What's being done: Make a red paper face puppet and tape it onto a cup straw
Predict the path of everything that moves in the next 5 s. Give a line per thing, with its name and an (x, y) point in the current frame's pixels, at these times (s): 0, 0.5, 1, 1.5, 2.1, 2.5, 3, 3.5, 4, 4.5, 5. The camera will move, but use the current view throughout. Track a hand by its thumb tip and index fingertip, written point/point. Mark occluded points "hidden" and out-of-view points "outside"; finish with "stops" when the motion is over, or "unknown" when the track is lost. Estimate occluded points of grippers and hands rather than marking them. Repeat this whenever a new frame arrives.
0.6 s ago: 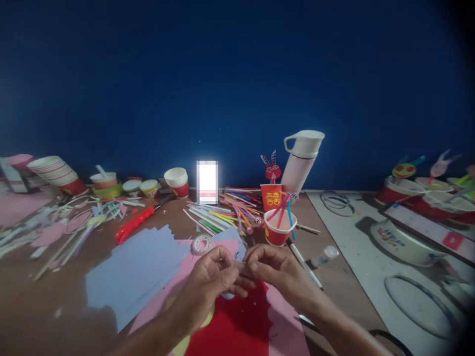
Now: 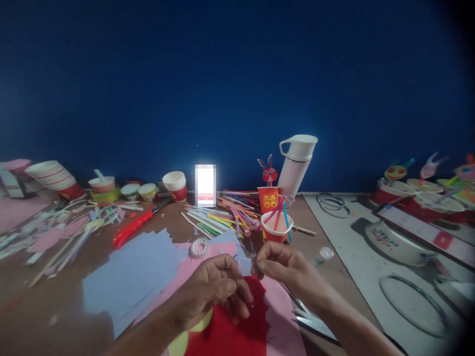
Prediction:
small strip of clear tape: (252, 253) (295, 196) (277, 187) hidden hidden hidden hidden hidden hidden hidden hidden
left hand: (240, 283)/(239, 278) (270, 208)/(266, 209) (273, 192)/(276, 190) (279, 189)/(285, 184) (277, 196)/(282, 188) (291, 204)/(288, 189) (288, 202)/(285, 194) (287, 202)/(283, 196) (288, 206)/(282, 202) (292, 206)/(283, 202) (292, 209)/(283, 194)
right hand: (257, 261)/(263, 270) (307, 189)/(301, 189) (292, 189)/(282, 187) (288, 194)/(274, 192) (288, 197)/(274, 189) (288, 198)/(276, 187) (289, 199)/(279, 189) (289, 200)/(282, 188) (291, 200)/(284, 198) (292, 202)/(288, 205) (297, 194)/(291, 196)

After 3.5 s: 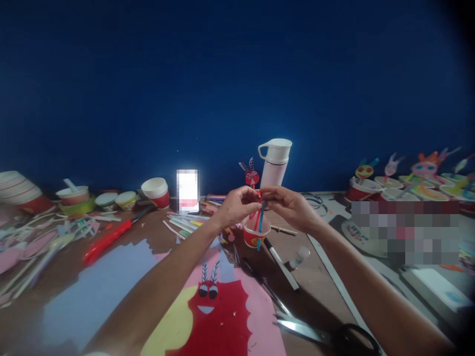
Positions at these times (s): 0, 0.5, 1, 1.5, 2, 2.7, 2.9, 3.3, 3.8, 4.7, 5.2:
left hand: (264, 206)/(260, 200) (265, 209)/(260, 205) (268, 209)/(261, 206) (269, 212)/(262, 197) (267, 214)/(262, 195) (267, 216)/(272, 202) (266, 216)/(273, 201) (266, 213)/(272, 202) (265, 209)/(267, 202) stops
right hand: (266, 203)/(259, 191) (268, 203)/(263, 201) (270, 205)/(266, 209) (274, 197)/(269, 199) (270, 205)/(261, 203) (274, 206)/(261, 202) (274, 208)/(260, 202) (272, 208)/(260, 199) (272, 208)/(266, 197) (263, 206)/(262, 200) (262, 206)/(264, 203)

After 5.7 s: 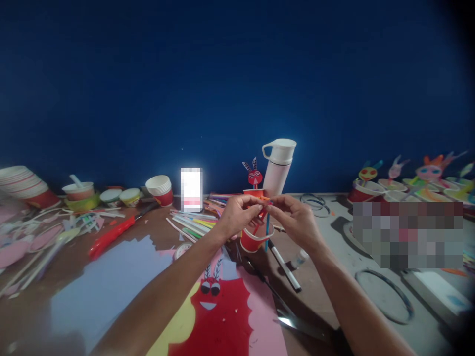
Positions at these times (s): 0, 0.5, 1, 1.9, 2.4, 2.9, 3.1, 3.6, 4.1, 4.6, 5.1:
red paper face puppet with long ears: (210, 294) (210, 294) (210, 294) (210, 294) (210, 295) (211, 292) (211, 290) (233, 248) (262, 221) (265, 219) (254, 215)
left hand: (264, 206)/(267, 206) (262, 208)/(266, 208) (263, 210)/(266, 210) (211, 253)/(211, 259) (206, 297)/(199, 289) (207, 295)/(204, 285) (204, 293)/(203, 287) (227, 250)/(223, 248) (260, 214)/(254, 212) (266, 217)/(261, 211) (252, 218)/(252, 213)

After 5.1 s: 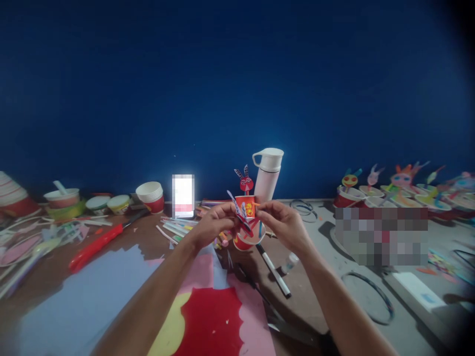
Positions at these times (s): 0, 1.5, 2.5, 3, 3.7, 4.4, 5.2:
red paper cup with red and blue straws: (249, 235) (242, 290) (251, 308) (243, 284) (246, 279) (255, 291) (257, 277)
red paper face puppet with long ears: (244, 222) (234, 254) (232, 257) (212, 237) (221, 221) (236, 231) (241, 224)
left hand: (242, 224)/(243, 219) (231, 256)/(230, 251) (229, 256)/(227, 254) (208, 231)/(216, 230) (224, 219)/(224, 226) (251, 231)/(251, 227) (231, 218)/(239, 229)
right hand: (258, 213)/(256, 211) (252, 226)/(242, 224) (247, 266)/(244, 260) (249, 248)/(248, 250) (246, 237)/(243, 239) (245, 241)/(241, 243) (252, 235)/(248, 235)

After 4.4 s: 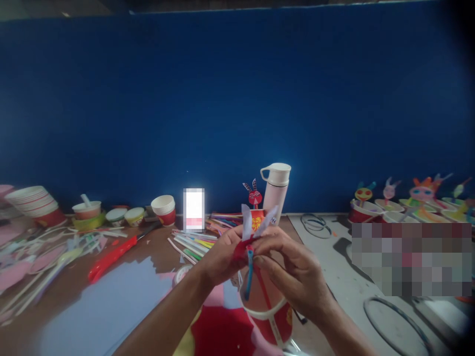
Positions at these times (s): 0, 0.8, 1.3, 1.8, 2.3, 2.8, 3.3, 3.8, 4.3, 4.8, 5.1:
red paper cup with red and blue straws: (269, 308) (270, 293) (262, 284) (263, 294) (267, 296) (268, 298) (267, 298) (267, 301) (266, 301) (266, 302) (267, 305)
red paper face puppet with long ears: (249, 245) (253, 238) (246, 235) (243, 234) (244, 239) (245, 242) (246, 242) (247, 242) (248, 240) stops
left hand: (262, 246)/(262, 242) (243, 232)/(251, 244) (239, 230)/(238, 244) (233, 228)/(230, 243) (237, 233)/(233, 247) (238, 237)/(235, 252) (241, 237)/(238, 251) (244, 239)/(250, 245) (254, 252)/(253, 240) (252, 245)/(252, 237) (250, 251)/(256, 233)
right hand: (257, 256)/(254, 258) (264, 249)/(260, 249) (261, 250)/(257, 254) (260, 257)/(255, 259) (261, 251)/(257, 252) (259, 250)/(256, 253) (260, 250)/(256, 253) (258, 248)/(256, 252) (259, 248)/(255, 251) stops

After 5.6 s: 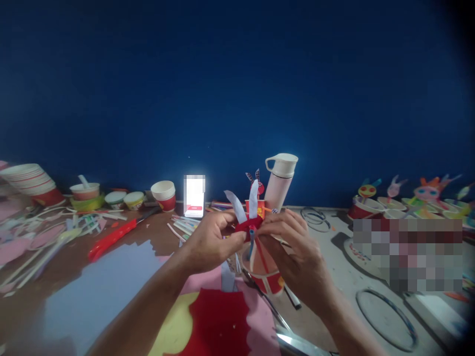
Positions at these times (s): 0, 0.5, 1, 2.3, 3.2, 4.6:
red paper cup with red and blue straws: (267, 271) (261, 273) (267, 280) stops
red paper face puppet with long ears: (249, 226) (248, 228) (247, 228) (252, 227) (256, 222) (258, 221)
left hand: (250, 236)/(262, 225) (257, 242)/(260, 219) (260, 237)/(266, 211) (261, 238)/(269, 216) (266, 236)/(266, 221) (265, 238)/(268, 223)
right hand: (267, 234)/(258, 239) (264, 235)/(258, 238) (263, 235)/(259, 238) (264, 228)/(265, 234) (268, 225)/(268, 231) (264, 229)/(262, 229)

